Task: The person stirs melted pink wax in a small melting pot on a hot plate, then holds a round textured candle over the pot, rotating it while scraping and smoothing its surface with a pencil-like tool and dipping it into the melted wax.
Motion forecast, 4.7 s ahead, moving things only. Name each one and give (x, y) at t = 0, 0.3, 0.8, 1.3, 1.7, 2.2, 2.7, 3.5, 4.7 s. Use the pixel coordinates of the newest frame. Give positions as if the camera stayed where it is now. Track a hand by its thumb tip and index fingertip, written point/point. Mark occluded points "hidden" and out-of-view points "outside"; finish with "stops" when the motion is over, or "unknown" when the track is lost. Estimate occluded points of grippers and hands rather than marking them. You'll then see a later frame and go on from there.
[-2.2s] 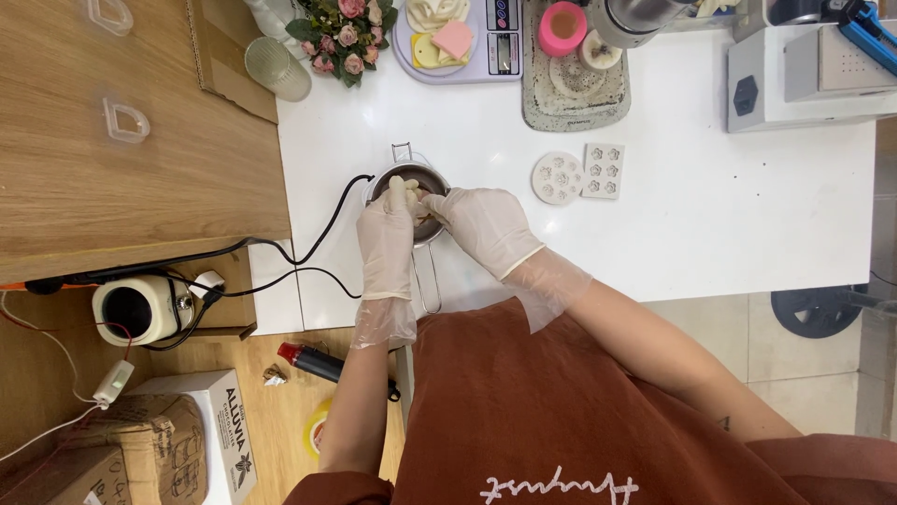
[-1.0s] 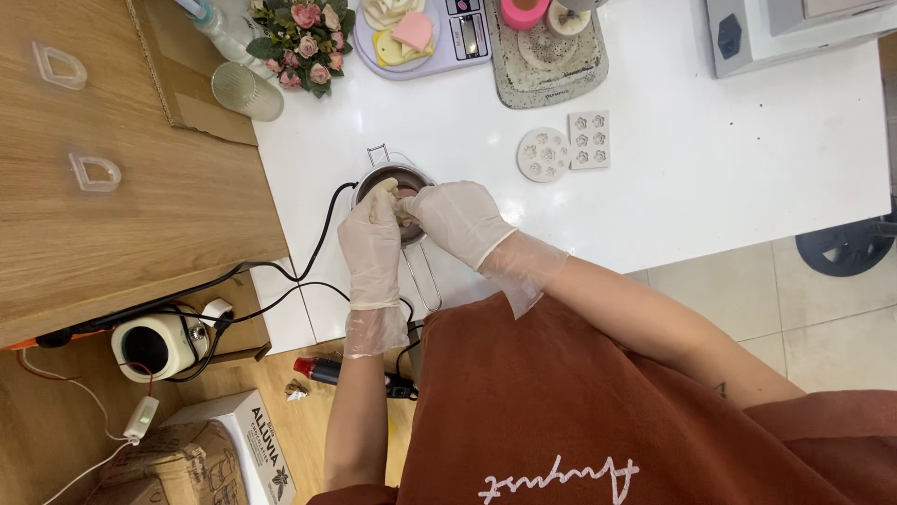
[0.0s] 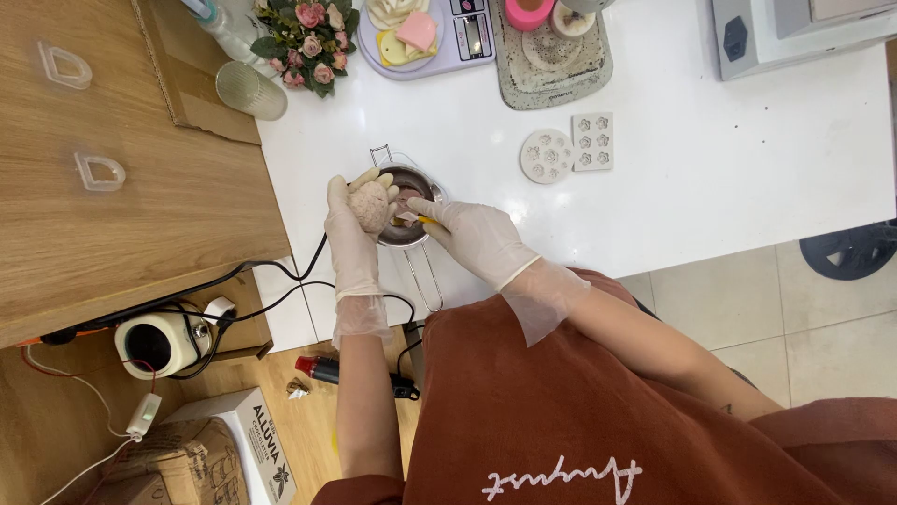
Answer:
yellow-handled scraping tool: (422, 219) (424, 220) (420, 220) (418, 222) (423, 213) (413, 206) (405, 206) (403, 205) (409, 215)
left hand: (331, 180)/(375, 171) (342, 183)/(380, 176) (344, 186)/(382, 181) (344, 186)/(383, 180) (370, 186)/(383, 176) (369, 178)/(375, 179) (352, 179)/(371, 175) (377, 182)/(377, 183) (398, 191)/(382, 187)
right hand: (428, 227)/(412, 201) (430, 232)/(421, 200) (421, 228)/(436, 233) (421, 226)/(437, 243) (425, 221)/(439, 222) (435, 221)/(426, 204) (432, 220)/(412, 190) (426, 216)/(419, 205) (432, 227)/(421, 213)

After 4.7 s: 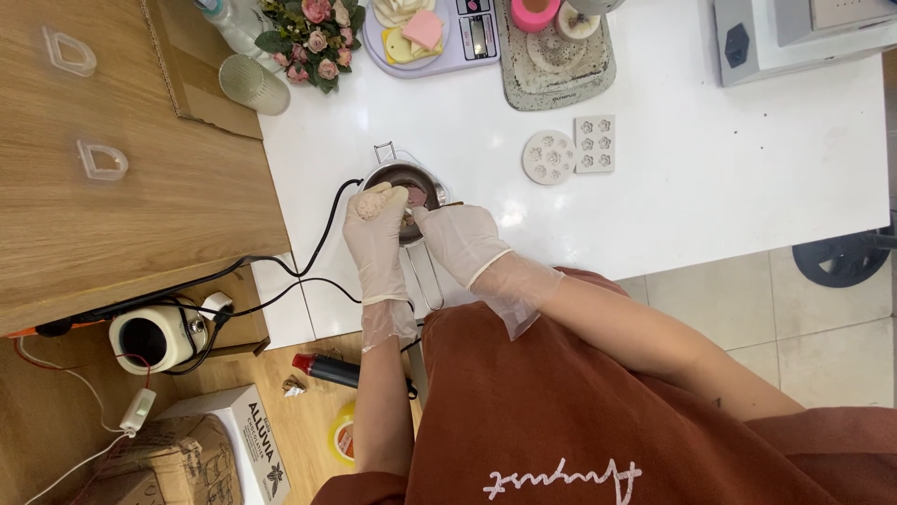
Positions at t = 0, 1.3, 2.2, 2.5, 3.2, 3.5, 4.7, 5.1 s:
left hand: (403, 191)/(387, 186) (363, 186)/(383, 197) (366, 189)/(360, 188) (384, 182)/(372, 185) (377, 191)/(376, 197) (375, 191)/(375, 198) (390, 186)/(387, 189) (406, 189)/(401, 190)
right hand: (436, 227)/(426, 213) (437, 229)/(432, 224) (434, 233)/(429, 224) (436, 235)/(434, 230) (438, 240)/(436, 233) (437, 239)/(434, 232) (440, 222)/(445, 229) (424, 213)/(447, 216)

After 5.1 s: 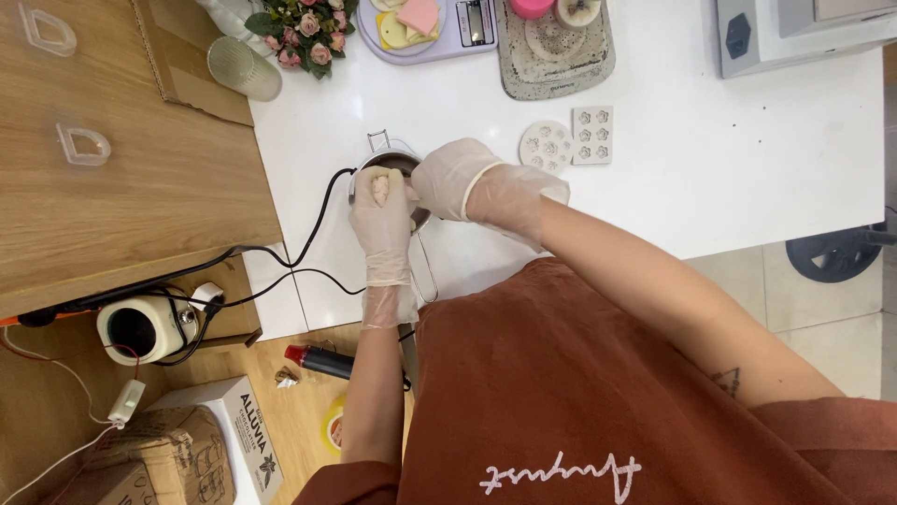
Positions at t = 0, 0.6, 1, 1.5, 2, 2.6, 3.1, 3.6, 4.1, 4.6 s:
yellow-handled scraping tool: (412, 202) (407, 201) (403, 203) (402, 202) (410, 203) (427, 194) (422, 193) (416, 198) (416, 190) (420, 182)
left hand: (400, 173)/(395, 174) (386, 176)/(381, 179) (377, 173)/(376, 179) (371, 176)/(371, 181) (378, 170)/(378, 174) (392, 171)/(389, 172) (388, 177)/(388, 181) (381, 176)/(381, 184) (385, 177)/(385, 181) (388, 176)/(386, 179)
right hand: (419, 198)/(443, 201) (421, 206)/(433, 203) (414, 207)/(430, 209) (426, 213)/(433, 217) (421, 199)/(432, 202) (438, 201)/(438, 182) (437, 188)/(442, 181) (425, 191)/(445, 185) (413, 195)/(431, 179) (414, 192)/(432, 176)

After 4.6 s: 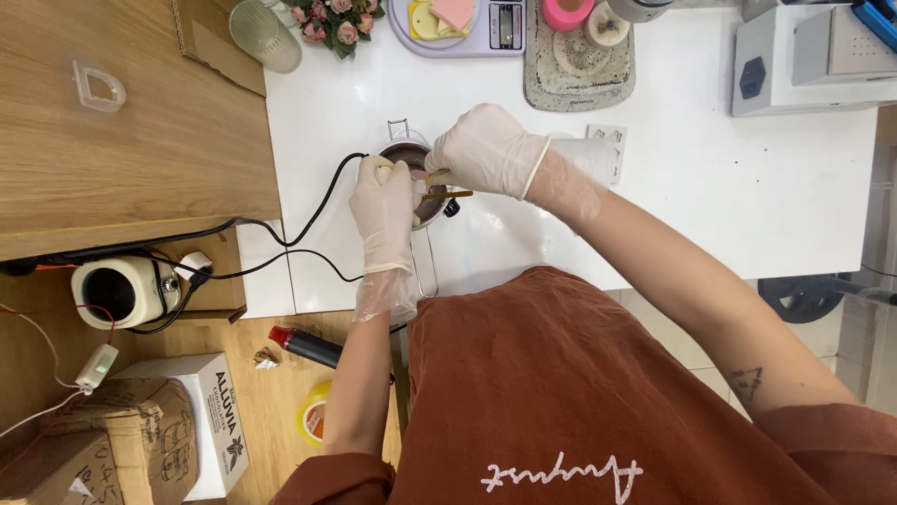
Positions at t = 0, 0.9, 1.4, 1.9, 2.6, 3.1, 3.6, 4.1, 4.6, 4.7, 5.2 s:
round textured pale pink candle: (388, 177) (385, 180) (381, 181) (382, 183) (381, 180) (391, 174) (385, 179) (376, 167) (385, 187) (386, 192) (389, 197)
yellow-handled scraping tool: (436, 175) (428, 178) (416, 182) (416, 187) (425, 186) (434, 172) (428, 183) (419, 173) (427, 172) (434, 177) (437, 189)
left hand: (402, 165)/(398, 168) (390, 160)/(389, 165) (385, 162)/(381, 164) (381, 161)/(377, 166) (390, 164)/(388, 167) (404, 167)/(399, 172) (396, 165)/(392, 172) (391, 147)/(386, 151) (382, 155)/(378, 160) (383, 160)/(383, 162) (370, 161)/(390, 171)
right hand: (429, 185)/(448, 171) (423, 185)/(444, 176) (437, 184)/(446, 184) (439, 188)/(443, 188) (422, 190)/(442, 181) (432, 179)/(442, 164) (419, 188)/(442, 182) (413, 173)/(426, 168) (422, 184)/(436, 170) (428, 188)/(440, 175) (448, 200)/(448, 189)

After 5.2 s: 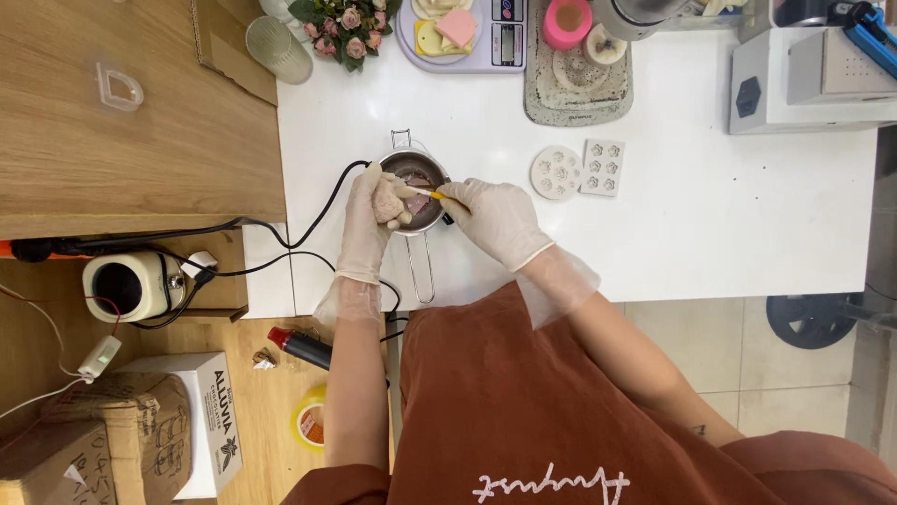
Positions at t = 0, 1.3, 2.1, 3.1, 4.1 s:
round textured pale pink candle: (388, 201) (404, 204) (404, 201) (404, 188) (404, 184)
yellow-handled scraping tool: (433, 194) (436, 211) (430, 211) (428, 192) (430, 199)
left hand: (370, 165)/(390, 176) (390, 172)/(415, 182) (384, 168)/(402, 177) (381, 152)/(400, 160) (383, 145)/(411, 151)
right hand: (443, 204)/(445, 194) (443, 224)/(433, 201) (443, 224)/(431, 200) (443, 210)/(428, 191) (452, 213)/(432, 193)

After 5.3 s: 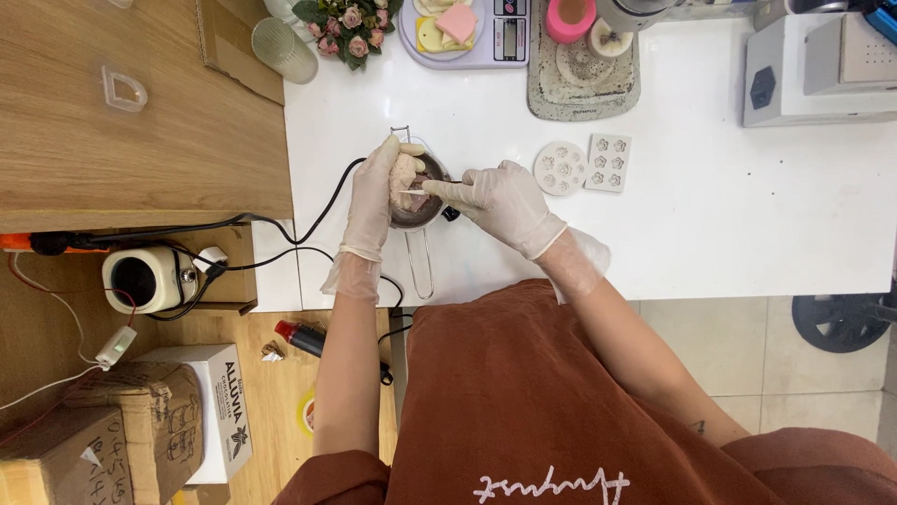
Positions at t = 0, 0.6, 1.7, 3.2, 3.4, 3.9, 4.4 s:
round textured pale pink candle: (404, 178) (399, 171) (396, 173) (395, 196) (399, 195) (387, 200) (386, 223)
left hand: (389, 138)/(418, 150) (383, 130)/(411, 139) (380, 127)/(399, 142) (380, 165)/(402, 174) (382, 166)/(404, 176) (371, 169)/(395, 180) (381, 188)/(400, 189)
right hand: (450, 199)/(426, 186) (448, 204)/(425, 191) (456, 199)/(429, 185) (438, 214)/(425, 193) (437, 214)/(423, 192) (445, 205)/(436, 185) (440, 207)/(430, 185)

